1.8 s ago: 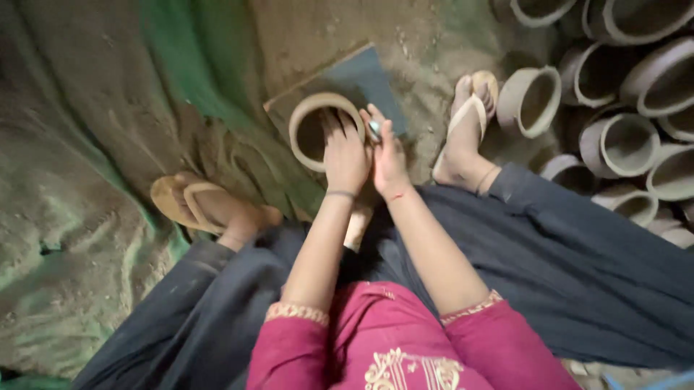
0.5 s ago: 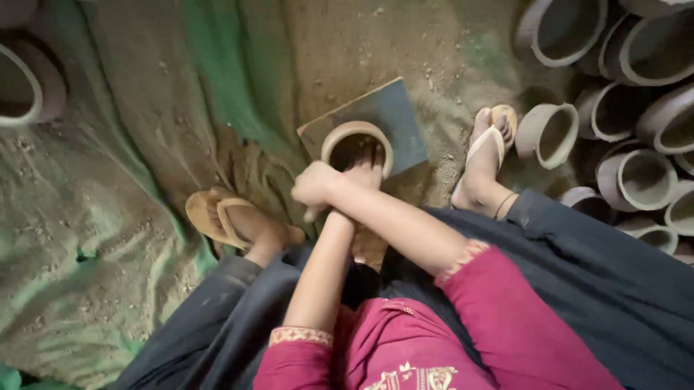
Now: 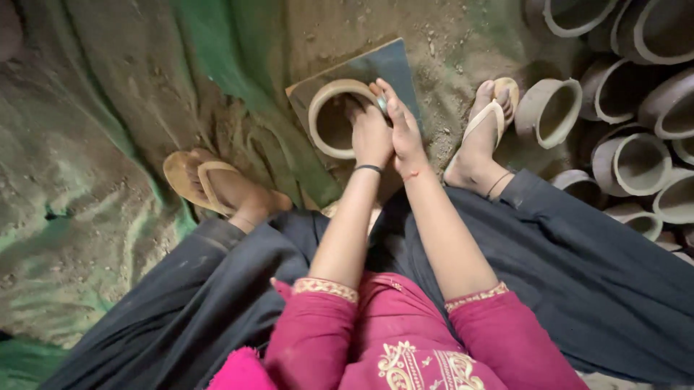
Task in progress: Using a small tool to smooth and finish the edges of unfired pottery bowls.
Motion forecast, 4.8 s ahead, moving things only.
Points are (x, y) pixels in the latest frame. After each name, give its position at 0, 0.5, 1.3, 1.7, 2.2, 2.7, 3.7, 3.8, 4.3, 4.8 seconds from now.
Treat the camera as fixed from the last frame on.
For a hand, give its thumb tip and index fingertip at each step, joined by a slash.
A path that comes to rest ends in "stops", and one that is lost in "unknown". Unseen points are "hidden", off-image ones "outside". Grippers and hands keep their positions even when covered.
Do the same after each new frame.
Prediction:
small unfired clay bowl: (344, 119) (346, 129) (357, 140) (346, 136) (347, 129) (342, 141) (341, 106) (338, 103) (406, 233) (433, 301)
small metal ring tool: (382, 103) (355, 94) (329, 124) (317, 137) (389, 139) (323, 114) (432, 133) (423, 129) (431, 201) (487, 260)
left hand: (395, 108)/(367, 104) (380, 150)/(376, 139) (383, 149)/(376, 122) (378, 152)/(382, 129) (382, 144)/(378, 129) (320, 117)/(304, 96) (359, 141)/(329, 117) (361, 141)/(351, 119) (354, 192)/(375, 217) (321, 269)/(377, 285)
right hand: (392, 98)/(379, 81) (359, 94)/(336, 92) (336, 191)/(332, 177) (326, 153)/(306, 143) (385, 147)/(386, 126) (319, 113)/(316, 88) (444, 126)/(422, 136) (426, 124)/(419, 130) (420, 229)/(410, 182) (480, 290)/(470, 239)

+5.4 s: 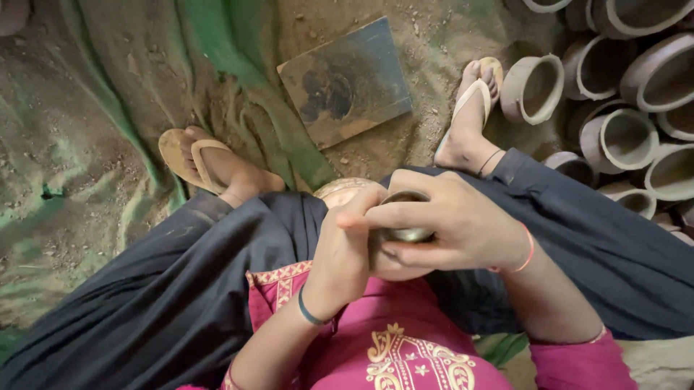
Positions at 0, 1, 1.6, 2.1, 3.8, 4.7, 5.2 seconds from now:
small unfired clay bowl: (399, 247) (382, 214) (391, 203) (389, 205) hidden hidden hidden
unfired clay bowl with reddish patches: (620, 140) (620, 140) (620, 140) (620, 140) (620, 140) (623, 133) (515, 135)
small metal ring tool: (406, 217) (397, 215) (440, 163) (451, 166) (459, 152) (519, 141) (562, 134)
left hand: (359, 221)/(400, 204) (338, 200)/(374, 206) (277, 174)/(329, 214) (267, 203)/(328, 215) unknown
right hand: (393, 255)/(364, 222) (380, 236)/(368, 201) (454, 173)/(441, 144) (444, 199)/(431, 147) (447, 141)/(445, 143) (549, 121)/(569, 134) (599, 120)/(553, 112)

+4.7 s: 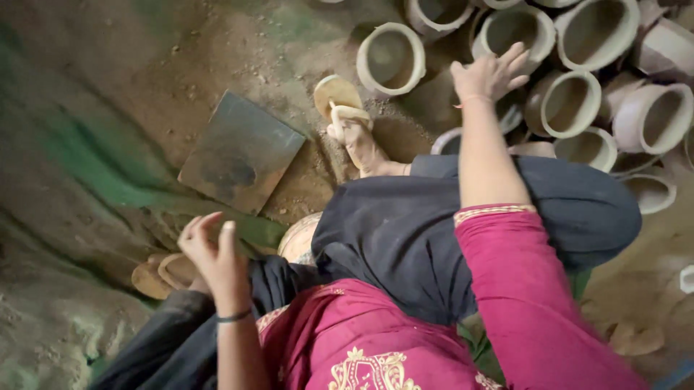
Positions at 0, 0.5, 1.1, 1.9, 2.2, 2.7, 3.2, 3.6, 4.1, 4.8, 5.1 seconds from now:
unfired clay bowl with reddish patches: (514, 38) (360, 146) (256, 305) (285, 309) (288, 312) (229, 304) (268, 316) (258, 307) (263, 312) (286, 325) (294, 332)
small metal ring tool: (397, 130) (417, 106) (321, 312) (321, 291) (297, 269) (313, 285) (333, 314) (295, 285) (338, 323) stops
left hand: (230, 226)/(218, 217) (284, 239)/(292, 211) (256, 310)/(296, 259) (345, 351)/(308, 274) (365, 346)/(373, 317) (249, 339)/(280, 276) (289, 386)/(317, 314) (329, 363)/(330, 304) (259, 345)/(296, 300) outside/(332, 309) outside/(369, 363)
right hand: (453, 66)/(483, 62) (436, 75)/(395, 95) (323, 342)/(290, 297) (351, 316)/(307, 275) (307, 274)/(278, 244) (300, 293)/(279, 239) (351, 343)/(306, 291) (314, 301)/(281, 261) (343, 358)/(312, 299) (360, 355)/(320, 304) (366, 345)/(329, 301)

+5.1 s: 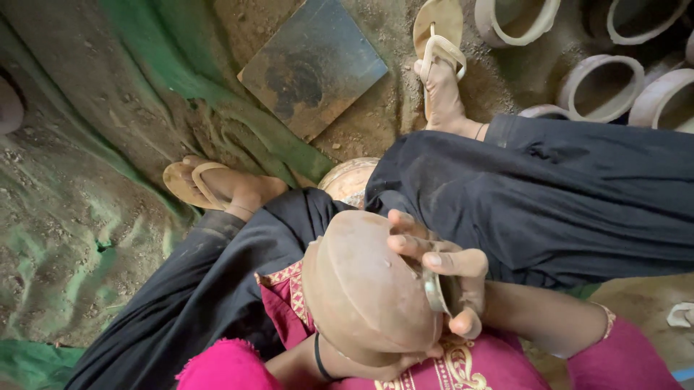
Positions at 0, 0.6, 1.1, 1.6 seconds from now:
unfired clay bowl with reddish patches: (371, 285) (387, 269) (349, 248) (371, 272)
small metal ring tool: (440, 290) (377, 209) (420, 275) (428, 252)
left hand: outside/(443, 337) (393, 302)/(401, 283) (348, 290)/(371, 192) (422, 353)/(425, 265)
right hand: (464, 324)/(434, 264) (387, 194)/(359, 203) (419, 310)/(397, 235) (449, 290)/(405, 229)

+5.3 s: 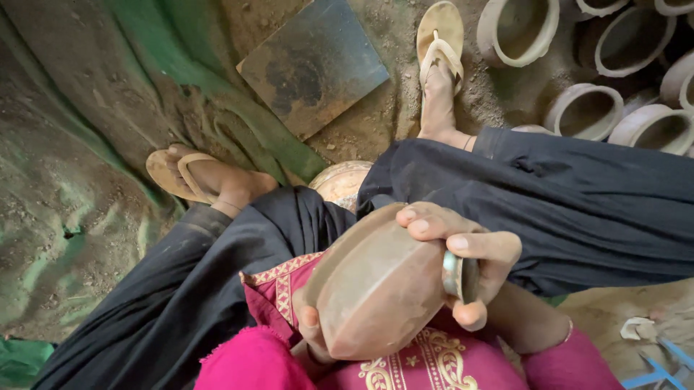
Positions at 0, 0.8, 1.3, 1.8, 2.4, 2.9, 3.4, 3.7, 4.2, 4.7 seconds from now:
unfired clay bowl with reddish patches: (380, 284) (384, 272) (380, 282) (386, 286) (385, 269) (352, 230) (362, 258) (362, 265) (358, 262) (368, 270)
small metal ring tool: (460, 276) (472, 255) (433, 287) (412, 260) (390, 292) (408, 203) (438, 290) (439, 300) (431, 292) (429, 299)
right hand: (471, 317)/(465, 239) (475, 309)/(442, 225) (422, 315)/(409, 253) (399, 328)/(364, 255) (376, 317)/(373, 254) (442, 200)/(397, 177) (436, 324)/(426, 255) (431, 334)/(419, 266) (423, 329)/(403, 263) (429, 346)/(401, 282)

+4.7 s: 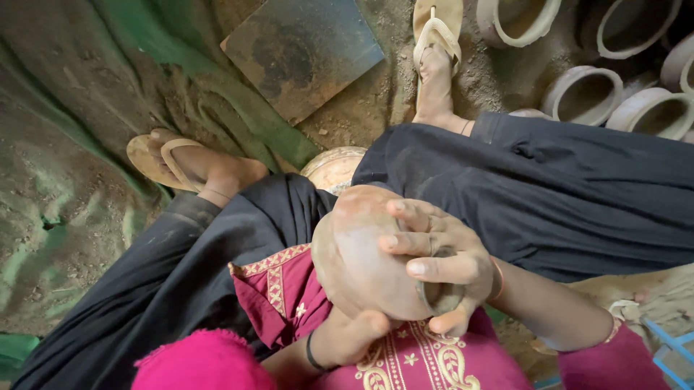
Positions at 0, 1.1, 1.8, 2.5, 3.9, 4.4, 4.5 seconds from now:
unfired clay bowl with reddish patches: (374, 255) (372, 243) (377, 265) (378, 245) (363, 234) stops
small metal ring tool: (441, 284) (449, 296) (454, 312) (444, 284) (391, 287) stops
left hand: (373, 319)/(393, 241) (305, 240)/(366, 211) (435, 331)/(442, 268) (382, 319)/(400, 268) (355, 272)/(356, 292) (341, 260)/(348, 288) (342, 261)/(347, 288)
right hand: (440, 332)/(413, 267) (446, 345)/(436, 256) (440, 349)/(446, 275) (440, 333)/(431, 243) (362, 294)/(377, 250) (351, 312)/(371, 246) (353, 308)/(371, 246)

